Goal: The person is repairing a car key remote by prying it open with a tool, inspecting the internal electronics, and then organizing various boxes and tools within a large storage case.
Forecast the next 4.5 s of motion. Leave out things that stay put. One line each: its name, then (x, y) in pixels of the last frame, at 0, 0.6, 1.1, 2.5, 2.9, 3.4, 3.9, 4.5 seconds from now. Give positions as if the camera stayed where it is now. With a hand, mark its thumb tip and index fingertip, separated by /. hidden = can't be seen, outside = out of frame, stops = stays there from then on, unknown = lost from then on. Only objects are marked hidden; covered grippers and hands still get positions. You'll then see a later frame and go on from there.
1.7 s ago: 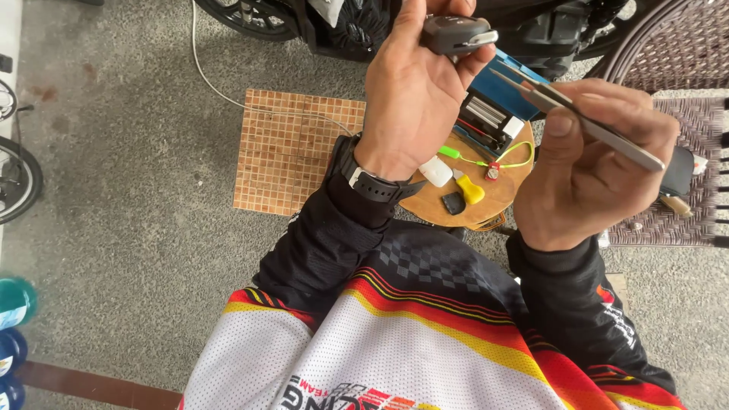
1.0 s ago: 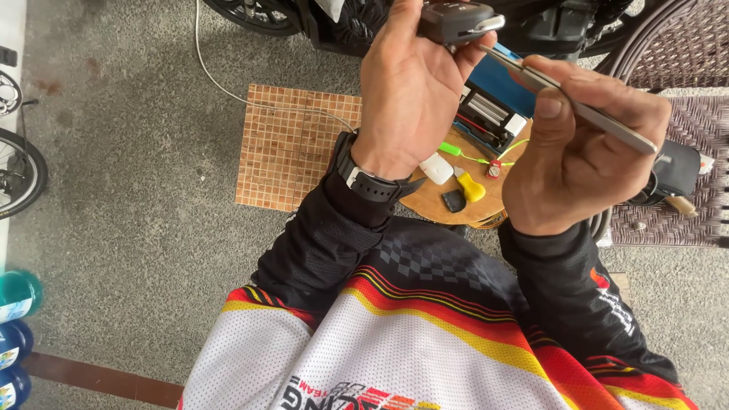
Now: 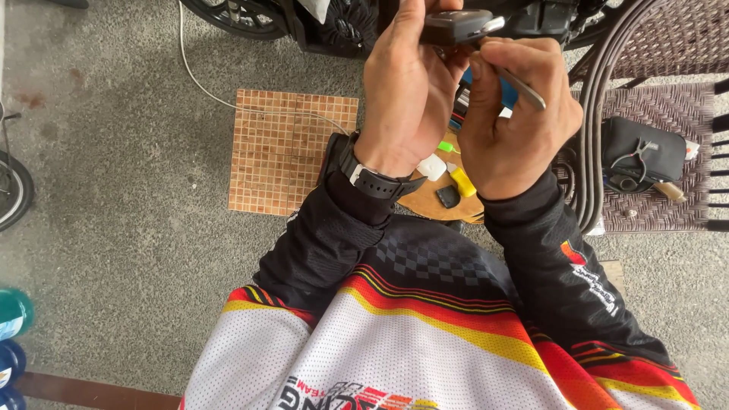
black car key remote: (459, 26) (438, 19) (453, 13) (370, 109) (368, 115) (380, 112) (357, 153) (368, 148)
metal tweezers: (509, 77) (573, 102) (553, 97) (543, 136) (535, 134) (538, 137) (548, 136) (545, 132)
left hand: outside/(450, 8) outside outside (381, 55)/(386, 96) (383, 62)/(386, 105) (396, 60)/(401, 105) (349, 106)/(365, 148) (353, 91)/(383, 136)
right hand: (486, 59)/(491, 52) (560, 93)/(570, 86) (538, 87)/(556, 84) (526, 135)/(543, 127) (517, 135)/(537, 124) (533, 137)/(556, 127) (547, 144)/(536, 144) (484, 166)/(497, 169)

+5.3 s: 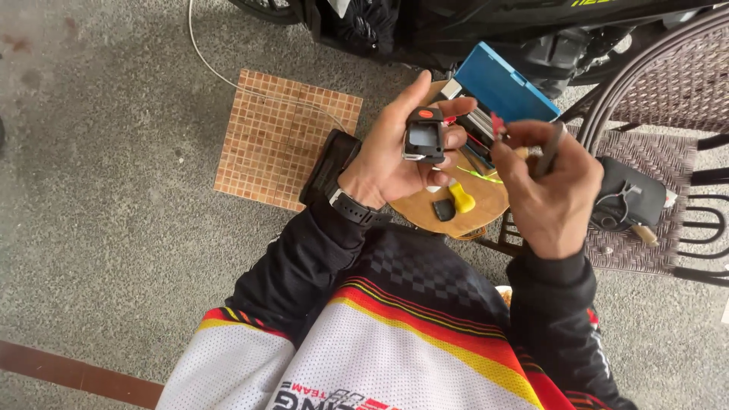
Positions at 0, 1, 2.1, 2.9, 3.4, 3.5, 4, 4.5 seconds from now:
black car key remote: (424, 134) (420, 128) (437, 134) (438, 140) (439, 141) (440, 142) (438, 138) (419, 131)
metal tweezers: (549, 151) (521, 157) (472, 161) (467, 169) (466, 168) (469, 163) (464, 160) (524, 169)
left hand: (422, 73)/(471, 107) (426, 91)/(447, 115) (446, 103)/(465, 123) (444, 107)/(468, 123) (446, 111)/(470, 126) (447, 112)/(470, 127) (440, 109)/(465, 123) (424, 96)/(450, 112)
right hand: (503, 145)/(505, 136) (574, 140)/(525, 131) (453, 151)/(456, 152) (452, 161)/(447, 157) (460, 159)/(453, 159) (461, 159)/(459, 156) (456, 153)/(452, 150) (522, 173)/(521, 166)

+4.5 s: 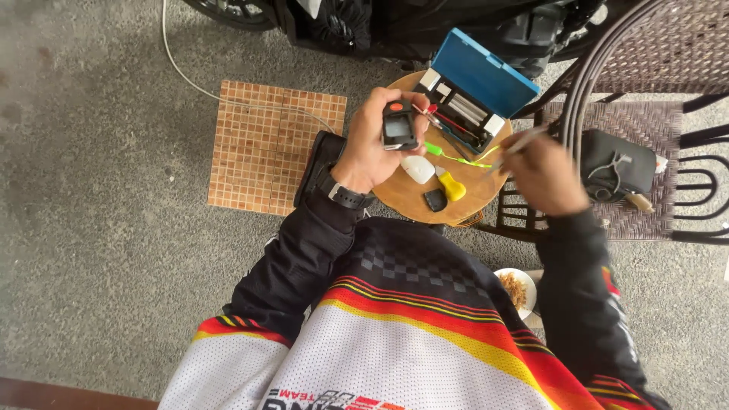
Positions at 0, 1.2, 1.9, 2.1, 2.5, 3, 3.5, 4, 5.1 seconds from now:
black car key remote: (399, 125) (440, 134) (440, 141) (444, 145) (443, 141) (456, 152) (454, 154) (454, 165) (452, 171)
red circuit board with coin battery: hidden (453, 146) (446, 153) (450, 150) (443, 148) (454, 166) (452, 168) (451, 175) (447, 182)
left hand: (399, 89)/(427, 102) (436, 89)/(473, 106) (435, 95)/(472, 112) (440, 100)/(476, 116) (439, 96)/(474, 114) (446, 99)/(483, 104) (440, 102)/(476, 117) (442, 113)/(473, 130) (443, 121)/(480, 131)
right hand: (507, 155)/(505, 148) (460, 164)/(450, 156) (447, 167)/(444, 167) (452, 156)/(450, 158) (447, 163)/(438, 156) (456, 171)/(456, 147) (449, 176)/(453, 154) (449, 178)/(454, 160) (447, 189)/(451, 178)

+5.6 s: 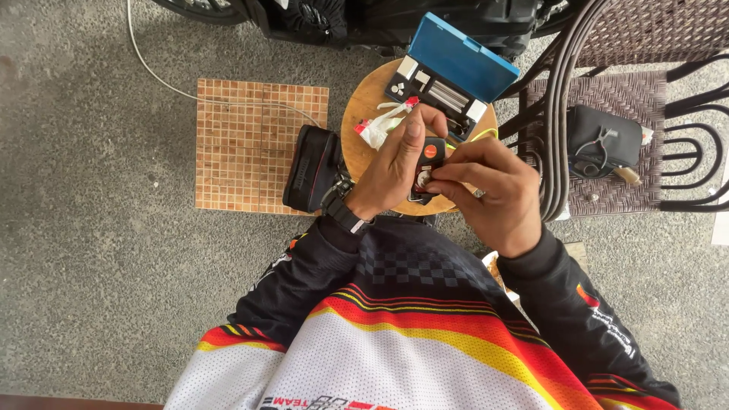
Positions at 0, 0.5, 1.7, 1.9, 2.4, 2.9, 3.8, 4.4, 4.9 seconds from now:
black car key remote: (427, 167) (429, 164) (409, 159) (410, 150) (410, 127) (427, 147) (418, 163) (402, 160) (428, 168)
red circuit board with coin battery: (424, 178) (428, 176) (406, 172) (407, 163) (423, 130) (428, 145) (420, 157) (404, 151) (431, 163)
left hand: (413, 119)/(445, 132) (413, 120)/(448, 130) (388, 112)/(424, 130) (390, 112)/(431, 116) (426, 130)/(397, 108) (434, 142)/(431, 128) (423, 146)/(428, 136) (404, 158)/(414, 128) (432, 174)/(445, 140)
right hand: (427, 179)/(432, 171) (438, 182)/(442, 164) (409, 171)/(412, 159) (415, 163)/(426, 147) (432, 161)/(445, 117) (442, 150)/(437, 125) (442, 146)/(430, 129) (469, 167)/(473, 160) (456, 163)/(478, 164)

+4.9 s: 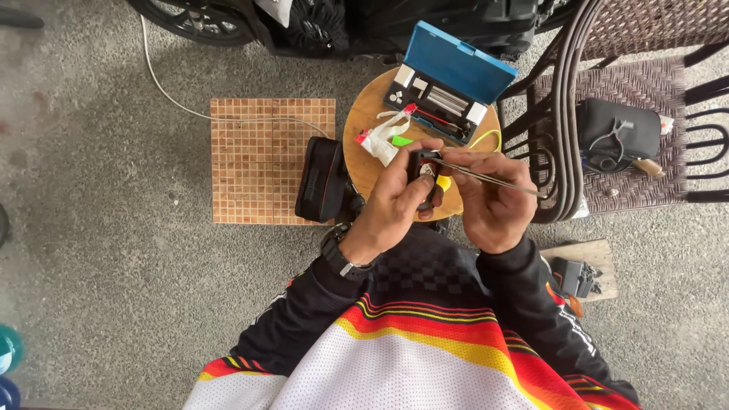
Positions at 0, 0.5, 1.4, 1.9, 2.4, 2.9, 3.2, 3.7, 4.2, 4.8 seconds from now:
black car key remote: (425, 177) (423, 180) (432, 173) (431, 172) (429, 182) (428, 184) (427, 185) (425, 180) (426, 177) (442, 168)
metal tweezers: (484, 177) (477, 196) (502, 190) (489, 195) (489, 188) (491, 225) (484, 200) (468, 188) (475, 164) (474, 223)
left hand: (428, 182)/(440, 147) (427, 178)/(443, 151) (439, 167)/(455, 143) (437, 167)/(451, 141) (433, 179)/(447, 152) (432, 180)/(449, 154) (431, 182)/(445, 157) (427, 172)/(444, 156) (438, 180)/(447, 154) (427, 178)/(436, 162)
right hand: (449, 171)/(471, 170) (442, 176)/(457, 182) (471, 177)/(488, 182) (455, 173)/(470, 181) (455, 177)/(472, 182) (455, 189)/(459, 203) (450, 185)/(466, 193) (449, 179)/(459, 183) (449, 181)/(449, 161) (465, 188)/(451, 182)

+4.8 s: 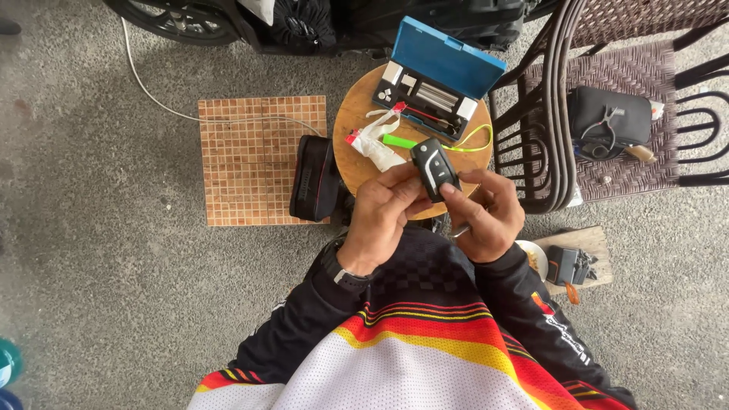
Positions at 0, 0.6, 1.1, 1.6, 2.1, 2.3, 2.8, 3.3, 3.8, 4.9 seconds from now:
black car key remote: (434, 169) (437, 173) (442, 177) (442, 174) (441, 173) (439, 173) (383, 150) (380, 152) (373, 149) (414, 155)
metal tweezers: (468, 224) (485, 176) (477, 171) (478, 171) (474, 172) (474, 173) (455, 163) (449, 160) (457, 163) hidden
small black battery cover: hidden hidden hidden hidden hidden hidden (418, 194) (418, 194) (415, 193) (435, 166)
left hand: (420, 180)/(429, 162) (441, 205)/(432, 142) (442, 209)/(441, 149) (445, 205)/(443, 145) (442, 204)/(441, 143) (442, 204)/(440, 143) (386, 175)/(372, 121) (394, 176)/(370, 124) (357, 143)/(384, 133) (406, 156)/(406, 128)
right hand: (458, 188)/(444, 183) (448, 179)/(446, 162) (449, 178)/(441, 177) (447, 184)/(442, 181) (441, 181)/(435, 175) (443, 179)/(437, 173) (456, 168)/(456, 158) (450, 167)/(453, 151) (418, 212)/(419, 202) (426, 175)/(440, 149)

